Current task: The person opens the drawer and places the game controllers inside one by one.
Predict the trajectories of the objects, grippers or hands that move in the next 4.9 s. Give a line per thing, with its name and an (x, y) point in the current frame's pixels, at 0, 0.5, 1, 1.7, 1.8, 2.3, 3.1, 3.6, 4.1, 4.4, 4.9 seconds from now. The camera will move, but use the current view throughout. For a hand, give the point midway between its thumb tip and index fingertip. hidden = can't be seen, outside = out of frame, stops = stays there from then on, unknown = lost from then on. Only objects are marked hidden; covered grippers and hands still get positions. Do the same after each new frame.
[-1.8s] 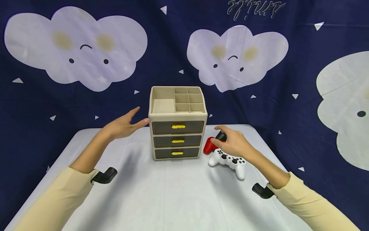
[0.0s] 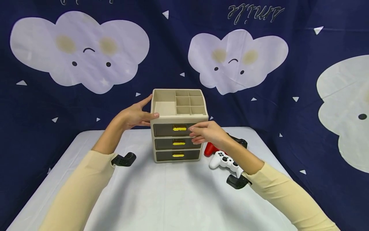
translucent gray drawer with yellow handle: (179, 130) (179, 130) (179, 130) (178, 130) (178, 130) (179, 137) (180, 147) (178, 149) (179, 149) stops
right hand: (190, 130) (187, 131) (185, 129) (182, 130) (182, 131) (183, 139) (186, 153) (184, 155) (184, 157) (185, 159) (190, 159)

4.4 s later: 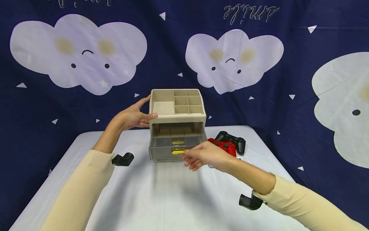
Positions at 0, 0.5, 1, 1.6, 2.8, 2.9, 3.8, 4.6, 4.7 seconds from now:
white game controller: (230, 161) (230, 161) (230, 161) (230, 161) (230, 161) (230, 161) (230, 161) (220, 161) (220, 161)
right hand: (184, 157) (189, 157) (188, 155) (202, 136) (234, 146) (234, 148) (234, 156) (233, 162) (233, 162)

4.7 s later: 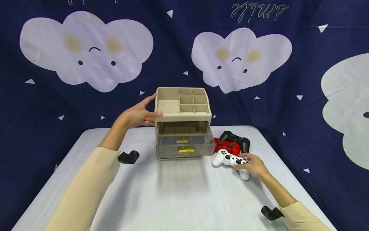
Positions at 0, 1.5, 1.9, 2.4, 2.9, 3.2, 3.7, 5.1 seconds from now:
white game controller: (232, 161) (232, 158) (235, 146) (238, 130) (233, 118) (223, 117) (205, 120) (186, 130)
right hand: (237, 162) (237, 160) (240, 149) (244, 131) (240, 121) (228, 119) (211, 121) (191, 129)

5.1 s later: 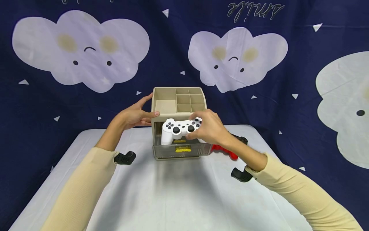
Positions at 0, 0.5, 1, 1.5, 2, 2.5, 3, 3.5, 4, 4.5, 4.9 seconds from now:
white game controller: (183, 130) (183, 132) (183, 134) stops
right hand: (188, 129) (187, 132) (186, 134) (186, 135) (187, 136) (187, 135) (188, 132) (197, 133) (205, 135) stops

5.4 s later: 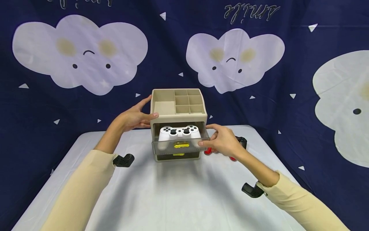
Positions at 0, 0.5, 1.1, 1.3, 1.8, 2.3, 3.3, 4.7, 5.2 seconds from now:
translucent gray drawer with yellow handle: (180, 145) (181, 141) (179, 136) (179, 134) (179, 131) stops
right hand: (202, 135) (203, 129) (201, 127) (201, 126) (200, 127) (200, 127) (199, 125) (204, 136) (197, 143)

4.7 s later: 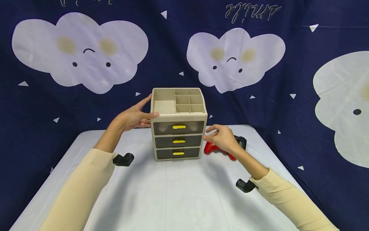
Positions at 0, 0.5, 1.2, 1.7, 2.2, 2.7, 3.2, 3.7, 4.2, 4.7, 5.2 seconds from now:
translucent gray drawer with yellow handle: (179, 142) (179, 142) (179, 142) (179, 142) (179, 142) (179, 142) (179, 142) (178, 142) (178, 144) (179, 148) (180, 153)
right hand: (205, 135) (197, 142) (187, 148) (190, 149) (186, 150) (182, 147) (183, 142) (183, 142) (183, 144) (184, 149) (187, 157)

